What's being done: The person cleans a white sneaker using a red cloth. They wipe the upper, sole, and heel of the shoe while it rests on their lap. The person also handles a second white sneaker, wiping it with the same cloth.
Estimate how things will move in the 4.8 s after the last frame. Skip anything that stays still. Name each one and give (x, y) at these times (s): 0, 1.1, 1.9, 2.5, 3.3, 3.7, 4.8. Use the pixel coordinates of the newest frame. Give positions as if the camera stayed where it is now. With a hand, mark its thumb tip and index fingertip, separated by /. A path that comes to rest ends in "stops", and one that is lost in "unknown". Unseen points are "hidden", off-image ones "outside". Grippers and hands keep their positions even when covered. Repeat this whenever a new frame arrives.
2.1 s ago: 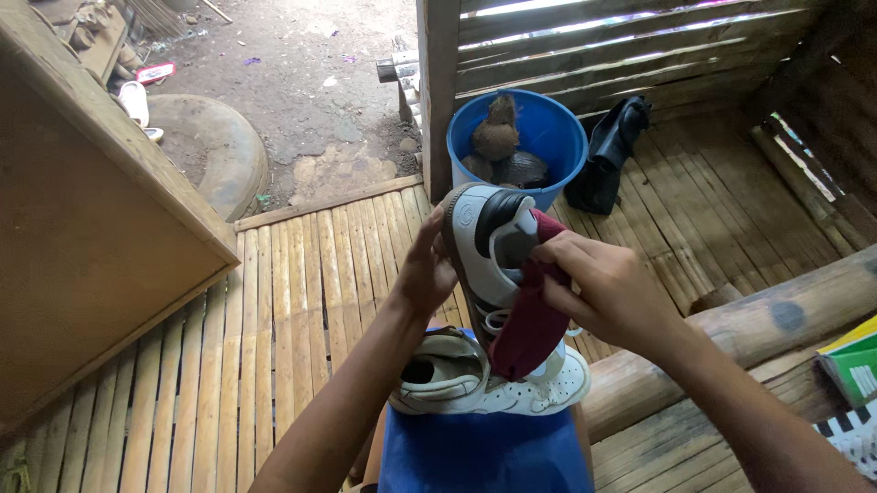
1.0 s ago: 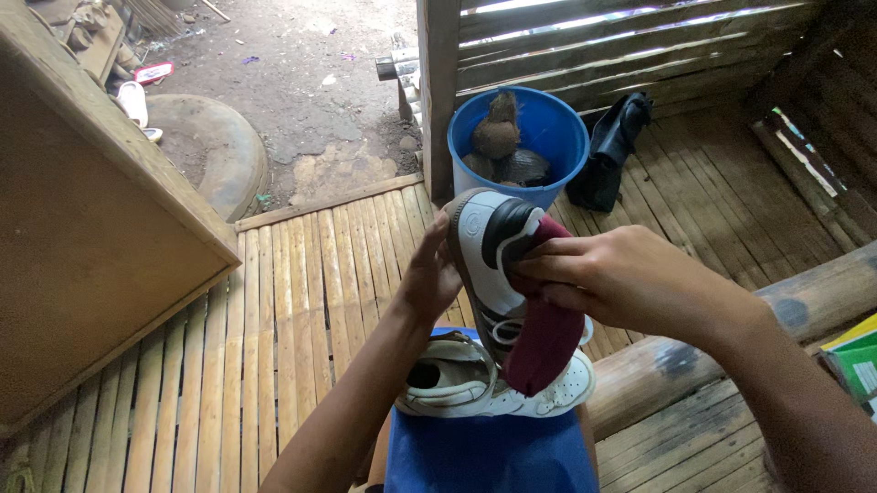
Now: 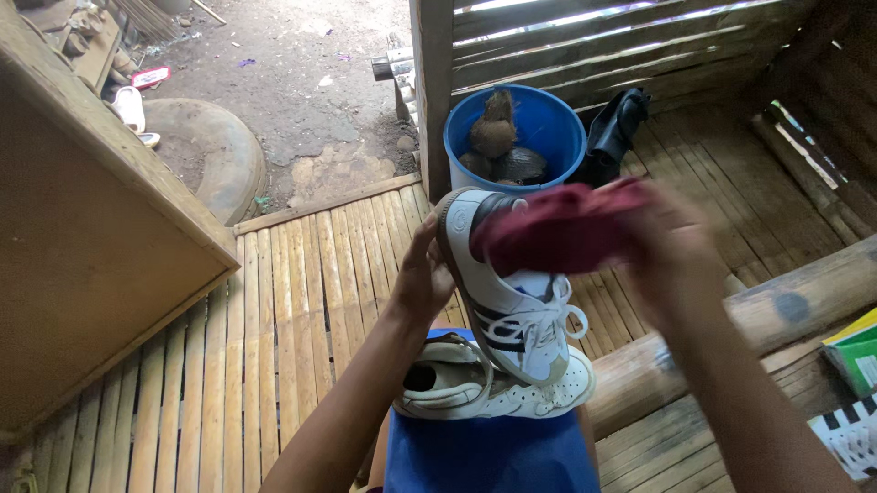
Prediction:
white sneaker with black stripes: (507, 290) (473, 272) (574, 234) (607, 240) (742, 315) (753, 330) (845, 353)
dark red cloth: (569, 229) outside stops
left hand: (431, 218)/(461, 200) (387, 212)/(423, 203) (468, 234)/(458, 208) (503, 257)/(487, 213) (498, 272)/(486, 252) (490, 273)/(479, 254) (538, 295)/(543, 237)
right hand: (621, 206)/(610, 202) (543, 378)/(550, 327) (673, 291)/(644, 257) (693, 292)/(675, 250) (825, 369)/(847, 337) (828, 384)/(858, 354) (778, 364)/(840, 414)

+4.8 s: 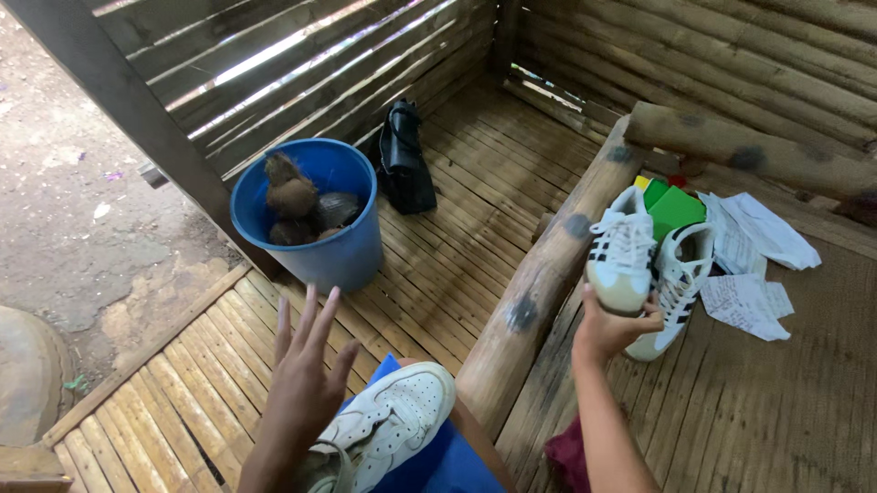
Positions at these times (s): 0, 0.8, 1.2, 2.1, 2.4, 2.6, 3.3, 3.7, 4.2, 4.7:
white sneaker with black stripes: (622, 252) (603, 275) (630, 270) (604, 296) stops
white high-top sneaker with strap: (380, 431) (380, 431) (380, 431) (380, 431) (380, 431) (371, 427) (366, 437) (372, 434) (366, 448) (366, 453)
dark red cloth: (567, 455) (567, 455) (567, 455) (564, 472) (520, 454) (327, 455) (195, 456) (113, 475) (150, 475) (306, 434)
left hand: (359, 348)/(337, 291) (383, 344)/(354, 285) (383, 349)/(358, 291) (355, 333)/(336, 294) (311, 402)/(312, 384) (294, 396)/(296, 408) (288, 401)/(297, 392) (296, 405)/(295, 391) (286, 412)/(282, 393) (293, 410)/(288, 394)
right hand: (590, 283)/(641, 300) (585, 326)/(621, 331) (597, 319)/(615, 314) (579, 431)/(594, 397) (587, 376)/(589, 358) (522, 340)/(511, 329) (399, 396)/(391, 389) (415, 385)/(410, 380) (372, 406)/(370, 405) (338, 409)/(337, 405)

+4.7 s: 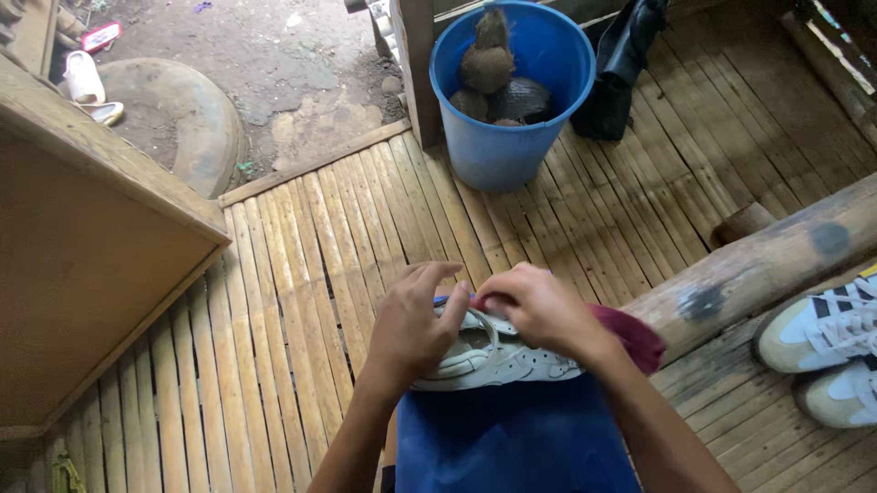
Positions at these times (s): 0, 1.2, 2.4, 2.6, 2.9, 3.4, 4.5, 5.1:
dark red cloth: (619, 333) (532, 310) (519, 299) (518, 300) (518, 300) (515, 301) (517, 302) (530, 308)
left hand: (463, 286)/(456, 268) (459, 289)/(453, 273) (458, 289)/(451, 276) (459, 291)/(451, 276) (458, 291)/(451, 278) (457, 292)/(450, 278) (458, 293)/(450, 282) (464, 316)/(454, 294)
right hand: (489, 303)/(486, 298) (544, 310)/(528, 302) (538, 300)/(526, 292) (537, 301)/(524, 293) (538, 301)/(525, 293) (537, 302)/(525, 292) (538, 301)/(526, 292) (548, 310)/(536, 298)

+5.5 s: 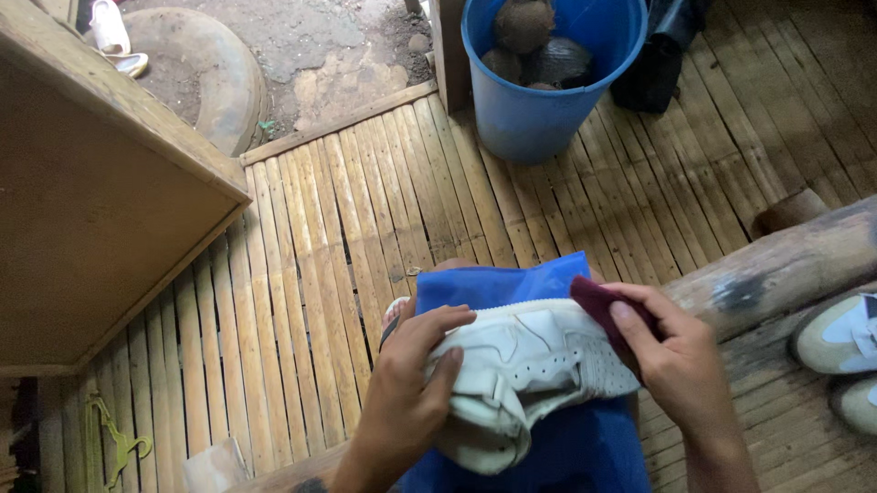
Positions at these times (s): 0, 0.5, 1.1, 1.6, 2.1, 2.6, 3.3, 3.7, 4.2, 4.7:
white high-top sneaker with strap: (518, 373) (513, 412) (522, 408) (524, 393) (514, 358) (510, 349) (523, 338) (510, 343) (513, 346) (522, 351)
dark red cloth: (600, 304) (626, 326) (645, 336) (649, 321) (624, 293) (606, 281) (658, 293) (630, 302) (579, 297) (583, 301)
left hand: (459, 348)/(468, 315) (421, 354)/(416, 326) (422, 347)/(420, 346) (420, 334)/(419, 333) (416, 307)/(418, 308) (419, 290)/(442, 287) (452, 290)/(434, 266) (474, 315)/(442, 269) (476, 315)/(448, 275) (480, 298)/(472, 271)
right hand: (617, 306)/(602, 290) (645, 320)/(637, 305) (669, 328)/(658, 318) (676, 312)/(666, 300) (635, 280)/(623, 275) (623, 276)/(603, 275) (678, 264)/(668, 254) (560, 298)/(560, 285) (576, 309)/(573, 296) (583, 318)/(581, 300)

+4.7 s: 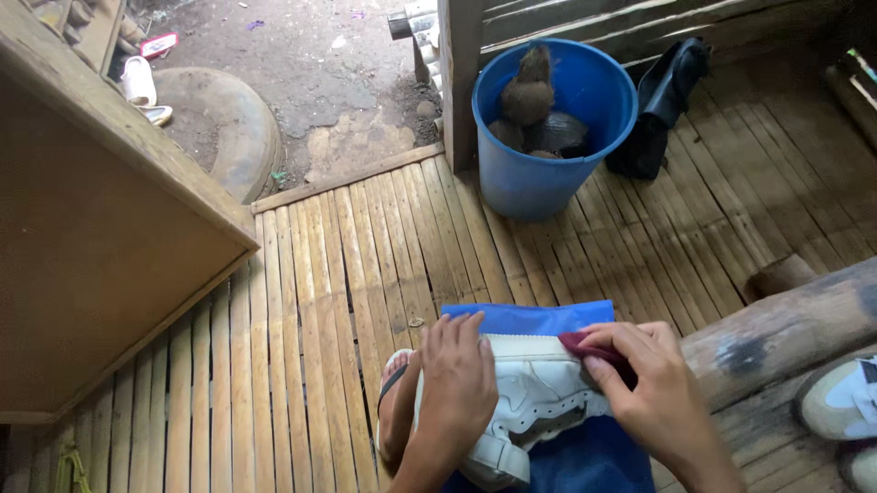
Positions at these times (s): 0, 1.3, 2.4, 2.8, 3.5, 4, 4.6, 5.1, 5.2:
white high-top sneaker with strap: (528, 394) (524, 390) (521, 380) (513, 380) (526, 375) (531, 378) stops
dark red cloth: (586, 345) (677, 396) (605, 338) (647, 381) (610, 348) (668, 379) (607, 341) (612, 334) (587, 340)
left hand: (486, 340)/(478, 313) (480, 328)/(486, 296) (468, 323)/(472, 300) (473, 327)/(478, 299) (514, 335)/(495, 312) (542, 365)/(502, 312) stops
right hand: (586, 362)/(584, 345) (563, 361)/(560, 343) (609, 348)/(607, 334) (534, 362)/(530, 345) (617, 360)/(614, 349) (564, 366)/(563, 344) (599, 355)/(607, 340) (609, 356)/(612, 337) (596, 359)/(595, 339)

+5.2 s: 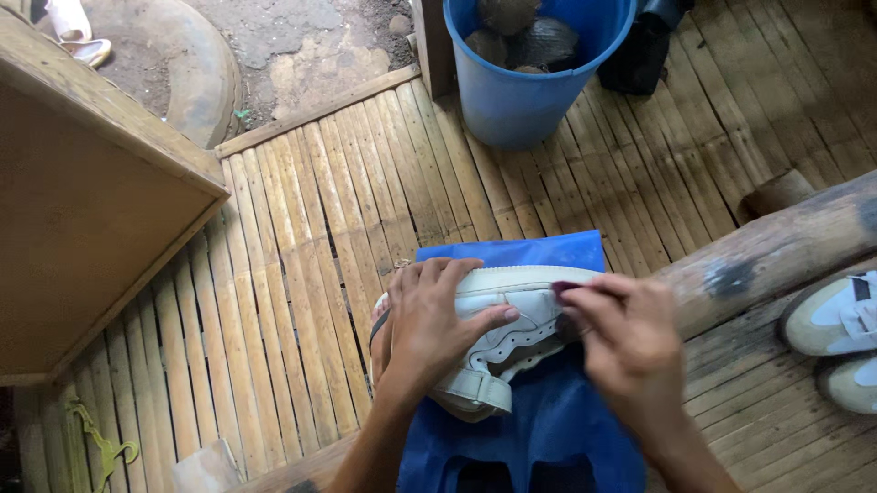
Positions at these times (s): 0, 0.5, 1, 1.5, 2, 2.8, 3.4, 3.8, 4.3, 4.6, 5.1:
dark red cloth: (567, 292) (555, 297) (546, 308) (618, 365) (619, 364) (622, 367) (618, 372) (621, 372) (621, 373) (633, 376) (627, 376)
left hand: (518, 321)/(475, 268) (514, 319)/(474, 266) (482, 280)/(464, 255) (485, 282)/(467, 257) (476, 278)/(466, 257) (475, 278)/(467, 265) stops
right hand: (578, 312)/(577, 291) (555, 324)/(558, 297) (541, 336)/(543, 309) (519, 342)/(507, 308) (521, 353)/(510, 322) (520, 357)/(513, 331) (506, 353)/(497, 325) (516, 375)/(498, 343) (514, 365)/(496, 338) (513, 353)/(499, 331) (511, 371)/(494, 342)

